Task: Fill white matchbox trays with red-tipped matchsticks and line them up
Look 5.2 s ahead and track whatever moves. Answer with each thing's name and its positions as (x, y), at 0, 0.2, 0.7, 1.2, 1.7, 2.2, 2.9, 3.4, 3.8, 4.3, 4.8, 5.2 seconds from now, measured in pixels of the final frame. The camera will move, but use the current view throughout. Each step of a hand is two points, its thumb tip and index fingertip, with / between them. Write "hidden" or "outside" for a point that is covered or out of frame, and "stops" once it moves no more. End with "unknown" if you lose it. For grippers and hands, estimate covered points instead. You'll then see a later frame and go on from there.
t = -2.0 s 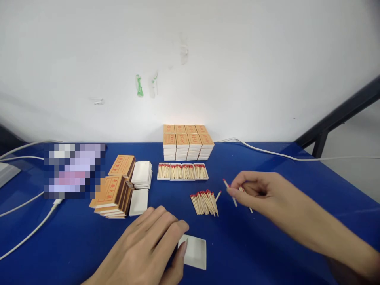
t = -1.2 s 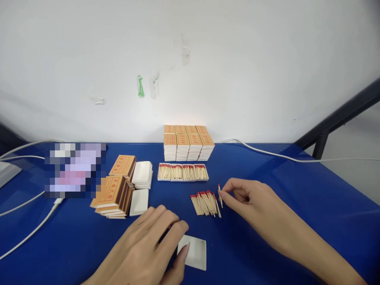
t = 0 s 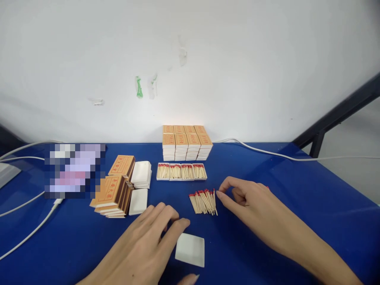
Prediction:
white matchbox tray: (190, 249) (191, 252) (190, 254) (190, 255) (190, 250) (189, 251) (189, 249) (190, 252) (191, 259) (194, 253) (192, 253) (188, 249)
bunch of red-tipped matchsticks: (202, 203) (202, 203) (203, 200) (203, 200) (210, 192) (188, 247) (187, 248) (189, 251) (190, 259) (195, 253) (191, 253) (188, 249)
left hand: (181, 261)/(188, 224) (179, 257)/(187, 236) (179, 257)/(182, 246) (182, 259)/(183, 250) (178, 258)/(184, 237) (179, 256)/(181, 246) (181, 257)/(180, 244) (179, 245)/(189, 251) (192, 267)/(189, 239) (181, 263)/(195, 247) (185, 253)/(198, 231) (178, 256)/(193, 224)
right hand: (217, 191)/(224, 203) (200, 193)/(224, 204) (197, 201)/(203, 198) (197, 199)/(197, 201) (204, 191)/(202, 195) (195, 250)/(191, 264) (187, 249)/(189, 250) (201, 248)/(202, 259) (203, 273)/(204, 268) (203, 251)/(205, 255) (204, 239)/(204, 249) (209, 249)/(207, 258)

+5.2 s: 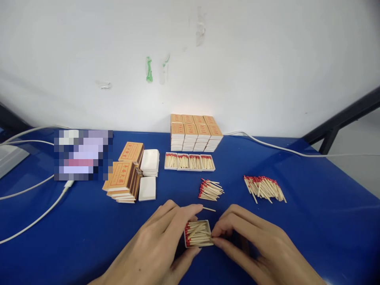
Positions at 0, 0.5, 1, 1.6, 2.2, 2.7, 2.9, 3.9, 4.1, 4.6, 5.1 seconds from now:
small bunch of red-tipped matchsticks: hidden hidden (208, 199) (212, 207) (194, 227) (194, 227) hidden hidden hidden hidden hidden
small bunch of red-tipped matchsticks: hidden hidden hidden hidden hidden hidden hidden (207, 195) (210, 198) (195, 226) hidden
left hand: (187, 239)/(204, 210) (186, 244)/(204, 212) (181, 242)/(203, 213) (182, 235)/(200, 204) (190, 233)/(197, 202) (186, 236)/(199, 205) (184, 238)/(200, 206) (184, 236)/(202, 208) (184, 236)/(202, 207) (187, 236)/(198, 205) (189, 236)/(199, 205)
right hand: (218, 234)/(217, 243) (215, 226)/(214, 234) (214, 199)/(212, 201) (226, 212)/(218, 216) (211, 228)/(200, 233) (215, 226)/(203, 234) (222, 208)/(216, 216) (217, 198)/(211, 200) (221, 202)/(217, 206) (218, 228)/(203, 232) (206, 226)/(202, 235)

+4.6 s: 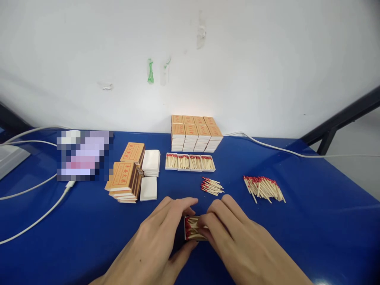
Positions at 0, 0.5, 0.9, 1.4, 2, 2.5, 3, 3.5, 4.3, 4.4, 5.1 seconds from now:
left hand: (188, 235)/(199, 204) (190, 235)/(200, 205) (189, 237)/(200, 206) (188, 238)/(200, 207) (189, 236)/(200, 208) (188, 238)/(201, 209) (189, 238)/(201, 209) (188, 239)/(201, 208) (188, 240)/(201, 207) (187, 239)/(201, 208) (182, 227)/(200, 203)
right hand: (218, 227)/(204, 231) (207, 225)/(202, 234) (211, 222)/(206, 236) (205, 226)/(203, 236) (205, 226)/(202, 229) (203, 223)/(201, 226) (204, 226)/(202, 231) (205, 224)/(207, 231) (205, 222)/(202, 225) (205, 222)/(202, 226) (208, 220)/(201, 220)

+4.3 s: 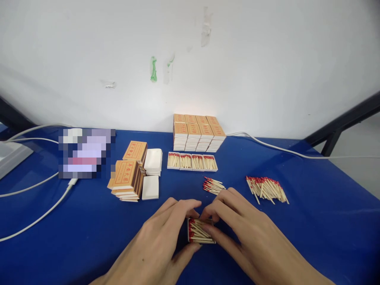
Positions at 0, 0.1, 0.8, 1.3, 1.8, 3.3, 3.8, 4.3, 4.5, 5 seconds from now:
white matchbox tray: (201, 231) (201, 231) (200, 225) (203, 227) (202, 227) (205, 225) (206, 228) (230, 161) (225, 163) (222, 163)
bunch of red-tipped matchsticks: (200, 232) (200, 232) (200, 225) (203, 227) (202, 227) (205, 226) (206, 228) (230, 161) (225, 163) (222, 163)
left hand: (190, 240)/(204, 207) (189, 239)/(203, 208) (185, 227)/(202, 203) (178, 220)/(197, 197) (177, 228)/(199, 231) (182, 237)/(196, 191) (183, 239)/(197, 194) (181, 238)/(197, 195) (183, 237)/(203, 204) (183, 235)/(204, 216)
right hand: (208, 222)/(205, 225) (208, 222)/(205, 226) (210, 221)/(204, 220) (207, 243)/(196, 214) (208, 243)/(197, 215) (210, 241)/(193, 196) (210, 243)/(191, 203) (229, 166)/(226, 150) (224, 168)/(220, 154) (221, 170)/(216, 152)

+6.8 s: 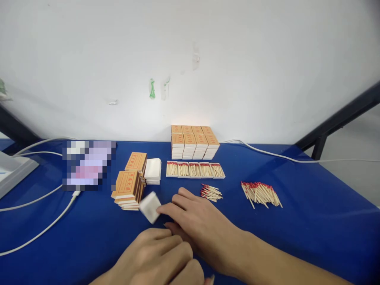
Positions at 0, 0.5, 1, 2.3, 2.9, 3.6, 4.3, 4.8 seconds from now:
white matchbox tray: (151, 207) (189, 221) (189, 221) (190, 226) stops
red-tipped matchstick: (250, 201) (250, 201) (250, 201) (250, 201) (230, 197) (213, 196) stops
red-tipped matchstick: hidden hidden hidden hidden hidden (231, 188) (229, 188) (220, 185)
left hand: (194, 252)/outside (186, 229)/(197, 211) (185, 223)/(196, 210) (185, 227)/(196, 210) (184, 230)/(192, 208) (188, 226)/(195, 209) stops
right hand: (167, 219)/(161, 219) (202, 219)/(200, 229) (233, 181)/(230, 179) (243, 188)/(245, 176) (236, 197)/(239, 204) (230, 184)/(232, 189) (227, 187)/(231, 194) (220, 182)/(221, 188)

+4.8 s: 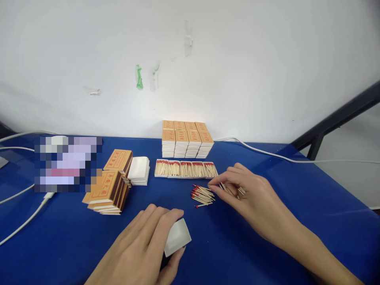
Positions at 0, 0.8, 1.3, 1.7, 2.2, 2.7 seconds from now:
red-tipped matchstick: (213, 188) (204, 197) hidden hidden hidden hidden
right hand: (212, 185)/(213, 191) (205, 201)/(205, 208) (202, 201)/(203, 207) (227, 179)/(223, 182) (233, 194)/(232, 199) (238, 198)/(234, 200)

